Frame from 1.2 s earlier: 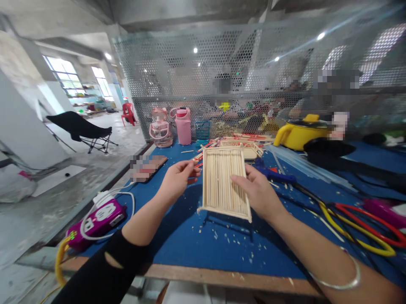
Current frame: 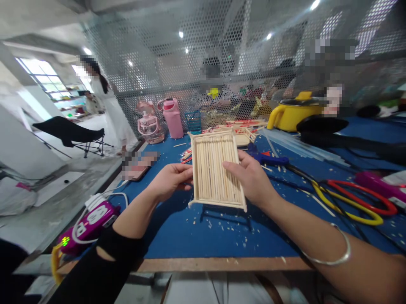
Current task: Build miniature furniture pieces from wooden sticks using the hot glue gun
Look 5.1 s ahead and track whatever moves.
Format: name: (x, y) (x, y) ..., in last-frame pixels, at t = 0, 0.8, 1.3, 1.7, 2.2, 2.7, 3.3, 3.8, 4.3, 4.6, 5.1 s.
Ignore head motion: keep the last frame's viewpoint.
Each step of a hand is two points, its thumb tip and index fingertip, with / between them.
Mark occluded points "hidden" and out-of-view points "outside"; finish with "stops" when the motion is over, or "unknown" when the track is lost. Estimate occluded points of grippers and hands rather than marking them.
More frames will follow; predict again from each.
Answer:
flat wooden stick table: (216, 171) (217, 164) (229, 164) (202, 181) (190, 190) (191, 191) (190, 188) (198, 195) (198, 194) (199, 193) (200, 188)
left hand: (198, 172)/(201, 172) (193, 164)/(200, 168) (181, 180)/(216, 186) (204, 190)/(207, 190) (206, 200)/(207, 198) (212, 203)/(208, 195) (213, 204)/(208, 196) (179, 189)/(183, 181) (174, 189)/(172, 182) (175, 188)/(174, 182) (182, 190)/(182, 184)
right hand: (223, 163)/(219, 154) (223, 160)/(221, 151) (224, 160)/(225, 158) (217, 189)/(209, 163) (210, 183)/(207, 175) (209, 180)/(208, 173) (208, 179)/(209, 170) (213, 180)/(208, 173) (211, 180)/(207, 174) (211, 180)/(208, 174) (212, 176)/(210, 169)

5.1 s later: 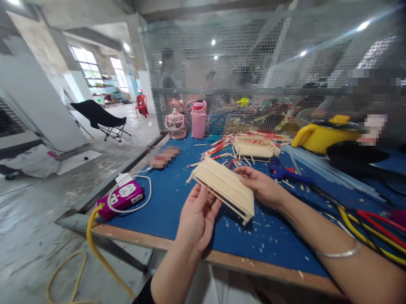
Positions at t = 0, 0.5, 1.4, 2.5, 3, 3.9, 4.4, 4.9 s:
flat wooden stick table: (223, 187) (219, 182) (213, 180) (211, 181) (223, 184) (242, 201) (241, 199) (233, 192)
left hand: (210, 184)/(209, 179) (241, 198)/(233, 189) (230, 193)/(229, 190) (233, 193)/(234, 194) (253, 210)/(251, 220) (231, 177)/(228, 173) (229, 178)/(228, 174) (225, 190)/(221, 184)
right hand: (236, 178)/(232, 172) (235, 179)/(233, 175) (238, 201)/(234, 195) (236, 197)/(235, 196) (245, 169)/(236, 168) (237, 179)/(224, 178) (237, 180)/(225, 176) (242, 178)/(237, 174)

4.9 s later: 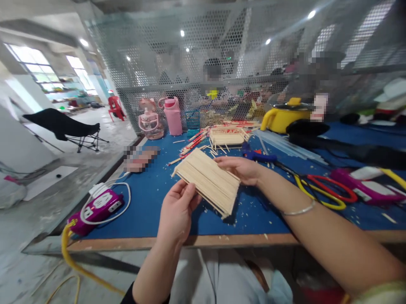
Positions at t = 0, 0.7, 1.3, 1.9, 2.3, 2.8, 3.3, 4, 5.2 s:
flat wooden stick table: (207, 181) (204, 181) (199, 175) (196, 174) (195, 176) (194, 173) (197, 175) (195, 172) (189, 175)
long wooden stick: hidden hidden hidden hidden hidden hidden (239, 160) (268, 150) (228, 181)
red stick wrapper: hidden hidden hidden hidden hidden hidden (249, 155) (266, 163) (243, 242)
left hand: (197, 180)/(196, 176) (169, 191)/(167, 185) (175, 190)/(173, 178) (174, 192)/(173, 187) (172, 192)/(167, 184) (168, 186)/(167, 182) (173, 184)/(173, 183) (171, 187)/(174, 182) (165, 183)/(170, 181)
right hand: (216, 167)/(211, 164) (254, 146)/(258, 144) (230, 187)/(226, 189) (225, 179)/(223, 179) (225, 177)/(222, 178) (233, 179)/(233, 176) (250, 171)/(247, 175) (294, 164)/(289, 165) (245, 205)/(239, 209)

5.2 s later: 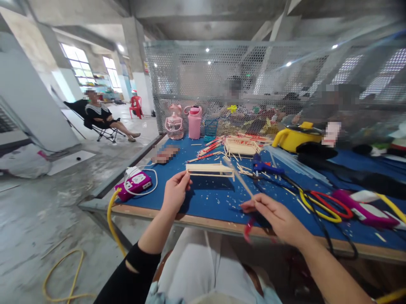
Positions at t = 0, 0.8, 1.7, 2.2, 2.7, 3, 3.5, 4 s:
flat wooden stick table: (209, 171) (210, 169) (220, 161) (221, 162) (222, 157) (222, 154) (219, 157) (218, 160)
long wooden stick: (241, 180) (217, 172) (225, 158) (225, 160) (229, 160) (245, 175) (244, 177) (243, 179)
left hand: (191, 172)/(193, 173) (193, 172)/(190, 171) (207, 154)/(205, 158) (207, 156)/(205, 160) (207, 156)/(205, 158) (209, 157)/(207, 154) (203, 152)/(203, 159) (203, 155)/(201, 162)
right hand: (254, 200)/(248, 204) (233, 180)/(230, 171) (240, 162)/(237, 161) (239, 164)/(238, 166) (240, 165)/(242, 155) (241, 162)/(241, 156) (238, 162)/(238, 155) (244, 179)/(247, 182)

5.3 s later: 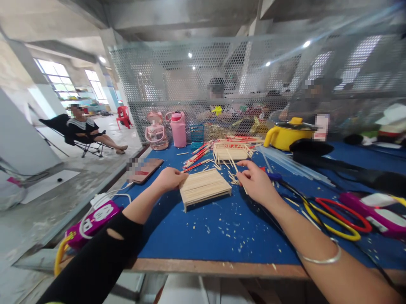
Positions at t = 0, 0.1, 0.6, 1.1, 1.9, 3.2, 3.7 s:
flat wooden stick table: (204, 187) (200, 185) (194, 181) stops
long wooden stick: (238, 172) (234, 170) (197, 193) (197, 196) (197, 196) (194, 199) (201, 203)
left hand: (190, 176)/(183, 183) (186, 177)/(179, 185) (171, 176)/(173, 178) (172, 187)/(174, 186) (174, 187)/(175, 185) (175, 188)/(174, 187) (175, 188)/(174, 189)
right hand: (237, 173)/(236, 167) (235, 173)/(234, 166) (210, 200)/(207, 201) (206, 202)/(204, 204) (206, 203)/(206, 203) (207, 207)/(204, 207) (251, 151)/(249, 161)

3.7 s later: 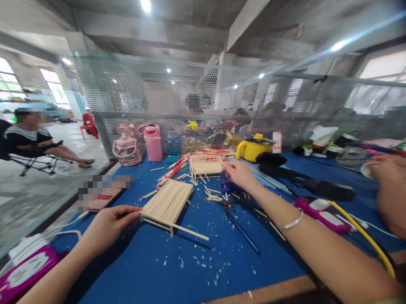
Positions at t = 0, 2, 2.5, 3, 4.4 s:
wooden stick bench with backrest: (207, 165) (205, 152) (190, 156) (192, 150) (199, 152)
long wooden stick: (175, 226) (177, 224) (172, 241) stops
left hand: (144, 213)/(144, 213) (144, 212)/(145, 213) (128, 200)/(133, 194) (182, 148)/(181, 152) (186, 145)/(186, 139)
right hand: (223, 166)/(222, 175) (206, 158)/(206, 160) (207, 154)/(208, 159) (210, 153)/(208, 157) (210, 147)/(206, 152)

